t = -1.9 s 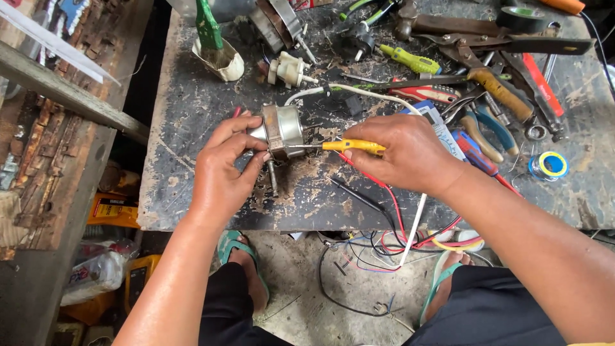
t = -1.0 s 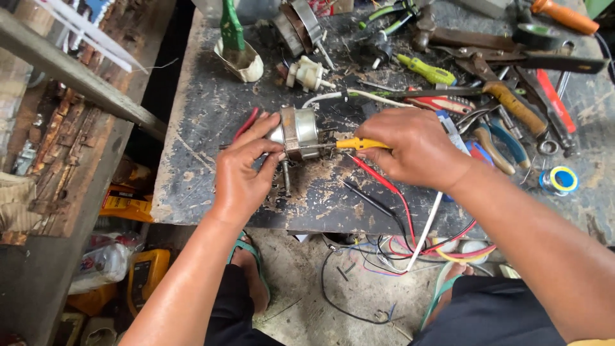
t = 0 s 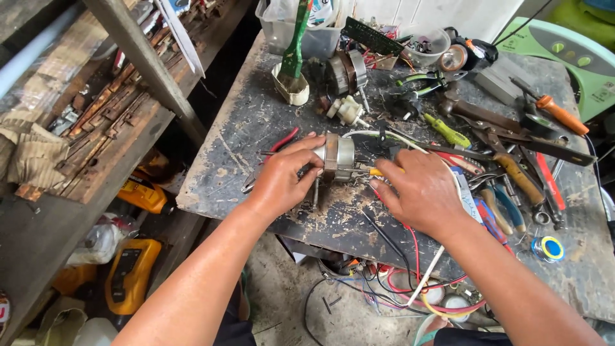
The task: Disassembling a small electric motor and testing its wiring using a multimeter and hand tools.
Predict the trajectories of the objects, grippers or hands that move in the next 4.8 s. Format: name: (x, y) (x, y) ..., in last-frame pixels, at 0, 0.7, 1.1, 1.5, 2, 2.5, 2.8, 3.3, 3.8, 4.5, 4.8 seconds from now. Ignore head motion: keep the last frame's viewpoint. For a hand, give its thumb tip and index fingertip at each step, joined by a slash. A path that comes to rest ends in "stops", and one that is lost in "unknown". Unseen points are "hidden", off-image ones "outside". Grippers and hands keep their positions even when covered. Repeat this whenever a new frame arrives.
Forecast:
yellow-handled screwdriver: (377, 173) (430, 174) (429, 175) (427, 172) (423, 180) (422, 179) (418, 174) hidden hidden hidden hidden
right hand: (376, 182)/(381, 167) (367, 173)/(371, 171) (366, 171)/(368, 175) (363, 169)/(366, 173) (359, 168)/(362, 174) (358, 169)/(362, 175) (357, 168)/(358, 168) (362, 164)/(366, 173) (351, 174)/(340, 166) (345, 173)/(347, 174) (374, 176)/(377, 176)

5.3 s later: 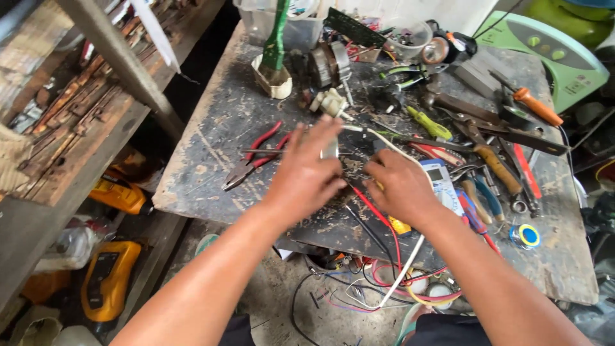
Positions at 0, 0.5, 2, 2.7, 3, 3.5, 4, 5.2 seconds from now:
yellow-handled screwdriver: (395, 220) (386, 206) stops
round metal motor end cover: (332, 151) (327, 152) (334, 155) (366, 160) (365, 161) (367, 161) stops
silver motor housing with rotor and shaft: (300, 150) (299, 152) (297, 151) (297, 152) (295, 152) (294, 152) (284, 158) (287, 160)
left hand: (342, 183)/(336, 176) (313, 183)/(313, 123) (306, 179)/(309, 130) (306, 185)/(308, 133) (306, 187)/(308, 133) (307, 178)/(309, 127) (300, 185)/(305, 137) (301, 187)/(304, 128)
right hand: (368, 184)/(370, 174) (321, 187)/(330, 127) (329, 180)/(327, 128) (374, 188)/(376, 137) (378, 184)/(375, 137) (383, 175)/(387, 144) (385, 166)/(387, 143) (318, 183)/(315, 133)

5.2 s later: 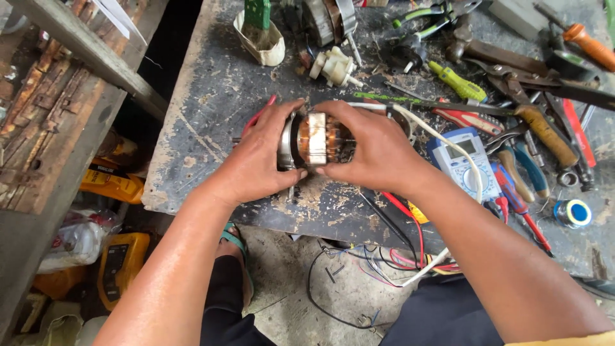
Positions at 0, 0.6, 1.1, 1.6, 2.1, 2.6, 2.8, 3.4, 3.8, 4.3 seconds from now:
copper-wound stator with white cable: (318, 138) (383, 145) (363, 187) (339, 189) (330, 186) (331, 187) (330, 188) (341, 191) (352, 198) (351, 211)
silver motor housing with rotor and shaft: (287, 141) (304, 141) (297, 111) stops
left hand: (306, 174)/(304, 101) (312, 175)/(312, 93) (310, 136)/(293, 76) (320, 192)/(330, 144) (314, 214)/(319, 147) (313, 215)/(322, 135) (315, 215)/(323, 130) (345, 221)/(333, 127) (376, 230)/(334, 144) (324, 194)/(318, 190)
right hand: (325, 169)/(317, 108) (375, 179)/(388, 107) (363, 217)/(359, 152) (329, 217)/(330, 147) (426, 235)/(453, 158) (528, 193)/(538, 210) unknown

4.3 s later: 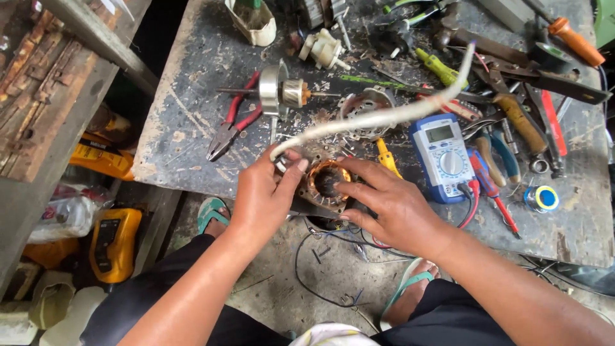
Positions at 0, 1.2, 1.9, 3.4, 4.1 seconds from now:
copper-wound stator with white cable: (328, 183) (329, 182) (329, 166) (335, 160) (335, 158)
left hand: (302, 165)/(298, 163) (295, 163)/(305, 180) (285, 168)/(295, 170) (274, 172)/(276, 156) (289, 183)/(279, 210)
right hand: (342, 210)/(333, 188) (350, 209)/(335, 187) (333, 192)/(331, 136) (350, 189)/(360, 156) (342, 189)/(340, 127)

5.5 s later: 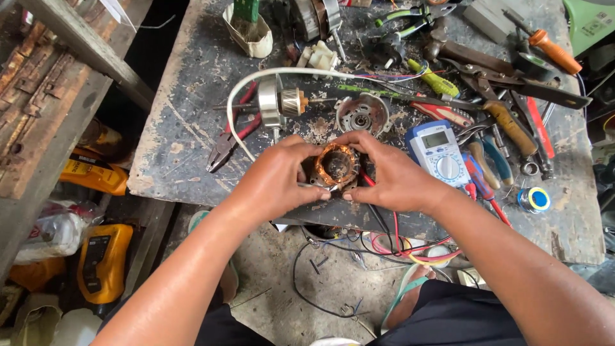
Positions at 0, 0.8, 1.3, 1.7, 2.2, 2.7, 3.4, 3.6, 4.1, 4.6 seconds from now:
rusty tin snips with worn handles: (500, 95) (500, 95) (500, 95) (500, 95) (500, 95) (508, 106) (535, 196) (466, 217) (434, 227) (431, 231)
left hand: (318, 188)/(318, 150) (320, 195)/(328, 156) (341, 193)/(337, 183) (343, 198)/(336, 188) (340, 192)/(334, 190) (335, 189)/(330, 199) (341, 187)/(342, 187) (341, 188)/(344, 189) (340, 186)/(344, 187) (347, 183)/(350, 177)
right hand: (348, 195)/(334, 140) (350, 192)/(335, 141) (355, 186)/(345, 177) (396, 173)/(383, 159) (484, 122)/(511, 55) (484, 115)/(508, 85) (517, 222)/(527, 172) (465, 250)/(470, 190) (467, 257)/(437, 200) (453, 267)/(438, 206)

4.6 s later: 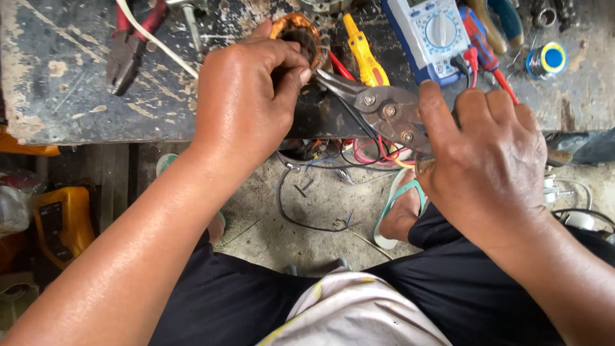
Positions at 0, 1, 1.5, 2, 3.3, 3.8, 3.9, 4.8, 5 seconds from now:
copper-wound stator with white cable: (297, 40) (314, 53) (306, 37) (306, 36) (301, 36) (305, 35) stops
rusty tin snips with worn handles: (423, 120) (423, 109) (420, 122) (430, 110) (425, 109) (424, 109) (424, 108) (437, 105) (436, 101)
left hand: (305, 73)/(309, 62) (306, 77)/(318, 66) (310, 71)/(316, 67) (297, 59)/(302, 71) (305, 50)/(308, 74) (304, 53)/(309, 74) (304, 50)/(309, 74) (307, 65)/(316, 68) (305, 64)/(313, 72)
right hand: (452, 159)/(432, 83) (467, 125)/(440, 73) (415, 151)/(414, 102) (461, 144)/(434, 73) (453, 112)/(432, 69) (455, 109)/(436, 71) (457, 109)/(433, 70) (461, 133)/(445, 69) (464, 125)/(451, 71)

